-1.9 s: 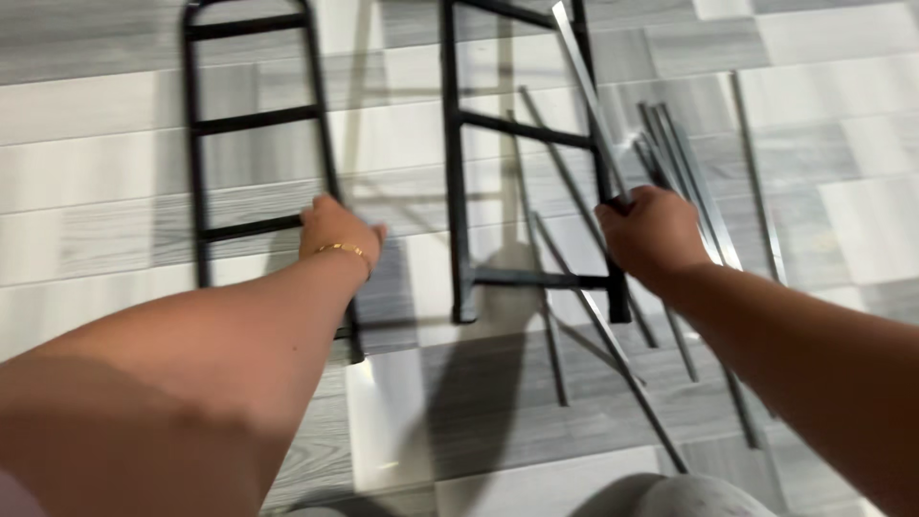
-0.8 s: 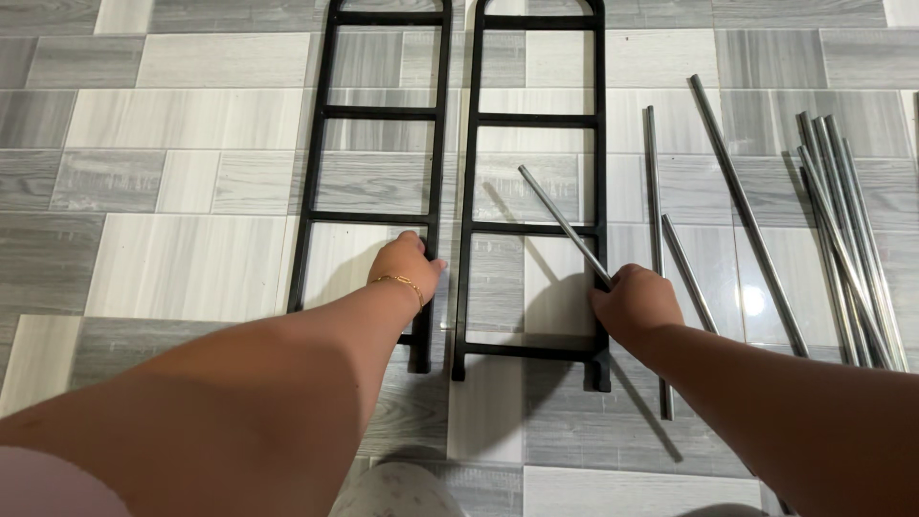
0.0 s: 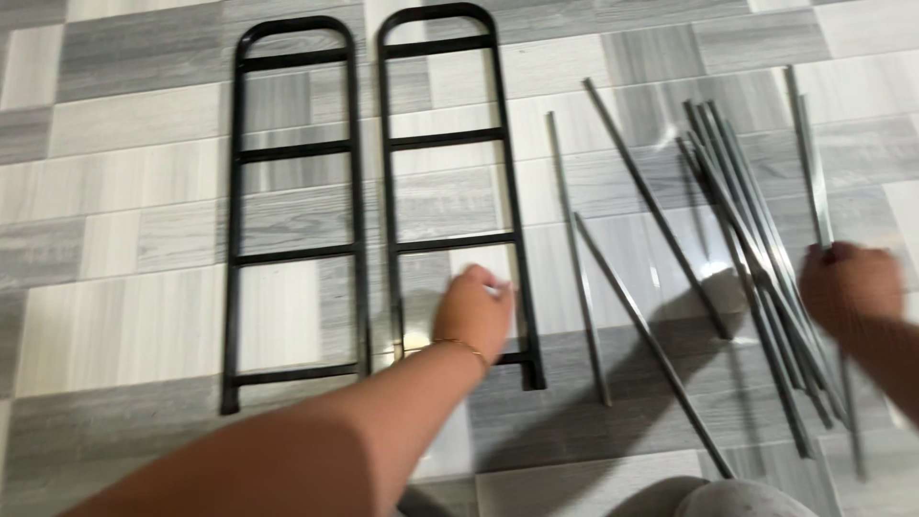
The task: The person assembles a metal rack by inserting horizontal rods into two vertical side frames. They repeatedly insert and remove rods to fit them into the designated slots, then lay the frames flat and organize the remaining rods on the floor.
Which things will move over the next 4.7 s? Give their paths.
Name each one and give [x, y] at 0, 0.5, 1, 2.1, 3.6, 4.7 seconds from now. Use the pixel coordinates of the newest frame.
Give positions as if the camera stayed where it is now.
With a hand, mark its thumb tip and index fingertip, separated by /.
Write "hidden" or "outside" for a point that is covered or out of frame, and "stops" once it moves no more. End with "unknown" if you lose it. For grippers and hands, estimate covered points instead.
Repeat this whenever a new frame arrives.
bunch of silver metal rods: [752, 258] [752, 258] [769, 238] [607, 202] [609, 174] [596, 172]
silver metal rod: [829, 251] [826, 242] [807, 278] [637, 266] [629, 220] [628, 223]
left hand: [507, 286]/[488, 284] [601, 292]/[562, 298] [612, 315]/[569, 316] [567, 215]/[560, 200] [618, 423]/[649, 370] [588, 345]/[602, 323]
right hand: [804, 256]/[807, 274] [812, 242]/[832, 261] [794, 277]/[804, 278] [625, 236]/[628, 208] [626, 205]/[626, 202] [628, 210]/[627, 205]

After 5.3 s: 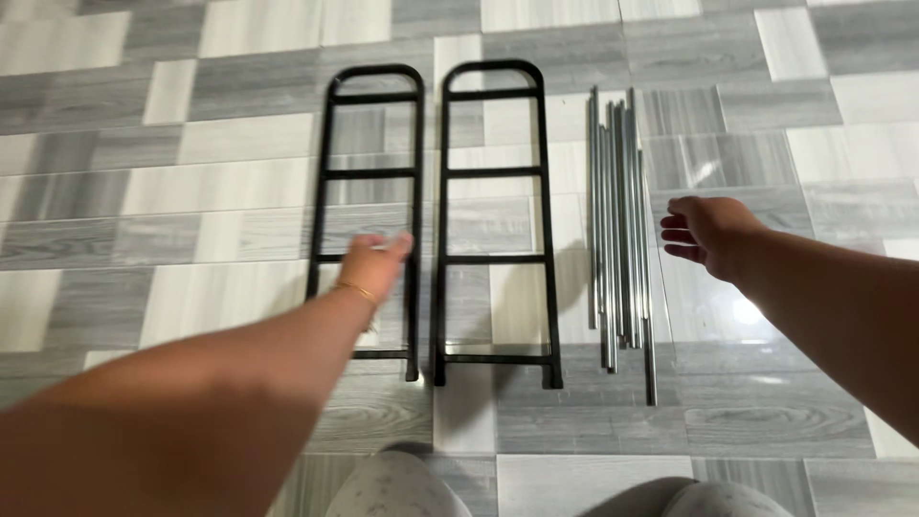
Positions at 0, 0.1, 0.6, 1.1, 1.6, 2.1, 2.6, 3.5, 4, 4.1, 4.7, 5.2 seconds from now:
black ladder-shaped side frame: [369, 215] [369, 215] [369, 215] [369, 215] [369, 215] [369, 215] [369, 215] [369, 215] [369, 215] [369, 215] [369, 215] [402, 213]
left hand: [410, 234]/[394, 238] [357, 211]/[367, 233] [205, 217]/[305, 236] [131, 261]/[266, 279] unknown
right hand: [677, 206]/[669, 214] [681, 193]/[667, 203] [736, 173]/[680, 208] [815, 151]/[695, 229] [804, 148]/[693, 231] [802, 149]/[692, 233] [784, 157]/[684, 234] [719, 169]/[647, 207] [679, 229]/[646, 252] [669, 248]/[652, 262] [618, 275]/[624, 286] [611, 268]/[627, 283]

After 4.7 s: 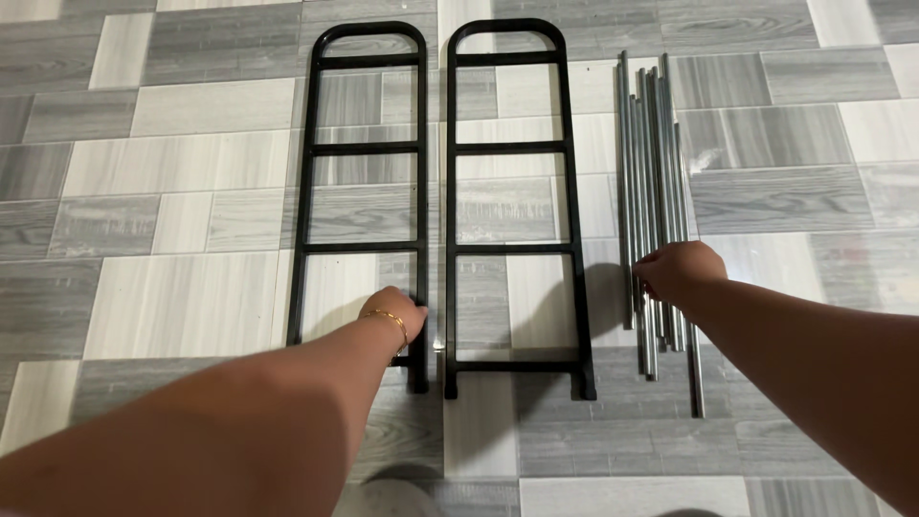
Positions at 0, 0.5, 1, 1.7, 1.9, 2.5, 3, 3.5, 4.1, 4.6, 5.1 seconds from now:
black ladder-shaped side frame: [363, 198] [371, 201] [339, 168] [309, 173] [312, 156] [288, 141] [274, 135] [280, 131] [264, 89] [273, 77] [231, 69]
silver metal rod: hidden hidden hidden [664, 151] [690, 196] [582, 305] [565, 320] [571, 320] [595, 254] [618, 234] [666, 256]
left hand: [426, 303]/[404, 313] [439, 309]/[415, 303] [372, 283]/[363, 275] [277, 252]/[294, 240] [257, 245]/[277, 227] [197, 249]/[243, 226] [175, 252]/[218, 221] [194, 253]/[220, 218] [178, 212]/[204, 166] [149, 209]/[196, 157] [95, 263]/[149, 177]
right hand: [635, 268]/[641, 279] [626, 258]/[644, 276] [624, 255]/[642, 272] [647, 257]/[663, 268] [681, 245]/[678, 251] [656, 343]/[658, 314] [663, 362]/[661, 326] [668, 357]/[654, 326] [735, 291]/[707, 244] [797, 262]/[764, 222] [854, 272]/[828, 241]

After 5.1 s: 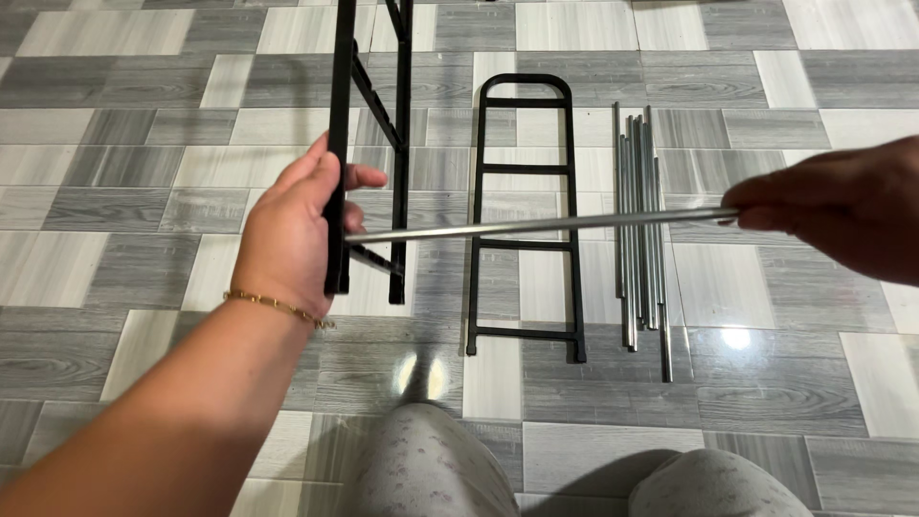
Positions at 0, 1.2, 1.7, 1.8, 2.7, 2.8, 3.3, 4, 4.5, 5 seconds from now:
black ladder-shaped side frame: [372, 86] [356, 91] [367, 94] [350, 89] outside outside outside outside outside outside
silver metal rod: [632, 218] [599, 267] [603, 278] [585, 266] [578, 140] [609, 131] [659, 145] [637, 194] [618, 157] [646, 160]
left hand: [326, 157]/[345, 126] [294, 168]/[318, 139] [292, 166]/[316, 138] [286, 158]/[310, 131] [265, 49]/[292, 52] [274, 29]/[309, 50] [301, 22]/[342, 15] [316, 60]/[346, 38] [297, 40]/[321, 24] [303, 43]/[327, 46]
right hand: [737, 220]/[727, 208] [689, 270]/[708, 293] [672, 275]/[686, 310] [663, 261]/[671, 297] [682, 158]/[677, 141] [702, 152]/[698, 126] [736, 164]/[727, 146] [719, 202]/[758, 246] [721, 177]/[712, 175] [768, 178]/[762, 169]

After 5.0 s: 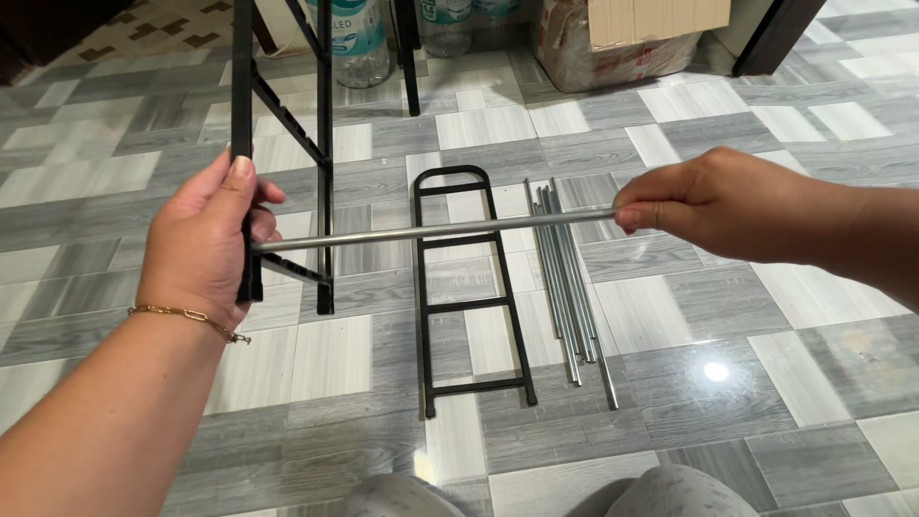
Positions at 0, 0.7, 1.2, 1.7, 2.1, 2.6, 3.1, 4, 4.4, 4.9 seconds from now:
black ladder-shaped side frame: [284, 101] [260, 71] [227, 83] [220, 98] [249, 113] [267, 101] [299, 114] [308, 120] [291, 119] [313, 111]
silver metal rod: [534, 221] [578, 203] [589, 204] [576, 212] [563, 220] [575, 216] [565, 236] [586, 238] [590, 231] [599, 213]
silver metal rod: [590, 309] [590, 309] [590, 309] [590, 309] [590, 309] [590, 309] [589, 305] [621, 295] [602, 225] [597, 195]
left hand: [247, 160]/[267, 161] [291, 184]/[276, 175] [247, 157]/[265, 183] [244, 176]/[264, 195] [271, 178]/[286, 197] [293, 173]/[309, 193] [313, 174]/[327, 194] [314, 175]/[328, 195] [299, 173]/[313, 192] [313, 156]/[326, 175]
right hand: [617, 223]/[620, 218] [583, 217]/[591, 203] [579, 220]/[585, 203] [611, 198]/[614, 170] [673, 330]/[673, 327] [625, 372]/[628, 379] [603, 383]/[619, 397] [641, 347]/[641, 342] [652, 266]/[654, 266] [638, 221]/[648, 240]

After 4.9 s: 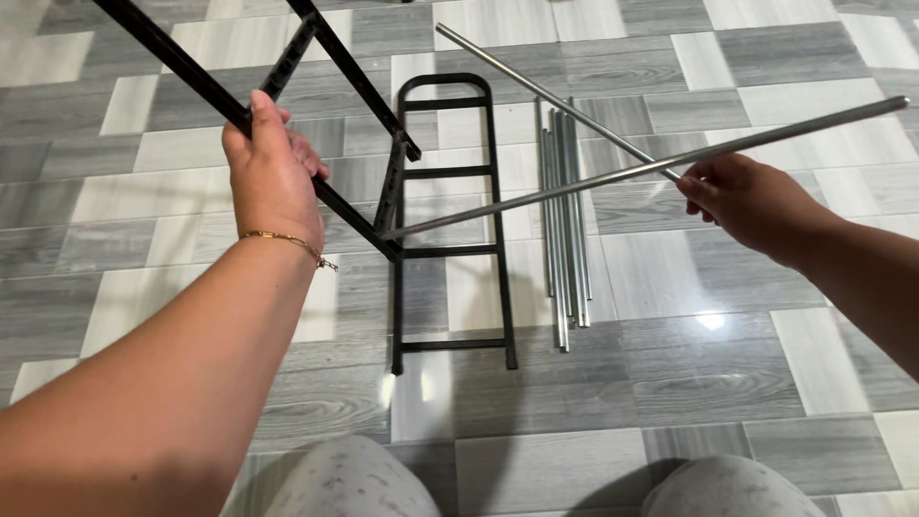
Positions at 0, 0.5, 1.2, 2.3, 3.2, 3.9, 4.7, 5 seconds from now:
black ladder-shaped side frame: [247, 26] [319, 33] [345, 27] outside outside outside [347, 15] [368, 10]
silver metal rod: [632, 172] [668, 138] [685, 135] [746, 123] [766, 138] [788, 133] [813, 175] [825, 248]
silver metal rod: [632, 149] [641, 108] [671, 109] [706, 105] [737, 125] [765, 158] [748, 168] [762, 171]
left hand: [254, 93]/[278, 117] [292, 35]/[314, 58] [317, 22]/[336, 46] outside/[325, 37] [295, 5]/[328, 38] outside/[313, 19] outside/[323, 34] [324, 11]/[351, 48]
right hand: [680, 180]/[688, 202] [691, 140]/[700, 170] [724, 140]/[727, 168] [789, 153]/[789, 155] [841, 162]/[841, 158] [875, 185]/[882, 173] [856, 195]/[863, 181] [881, 190]/[888, 167]

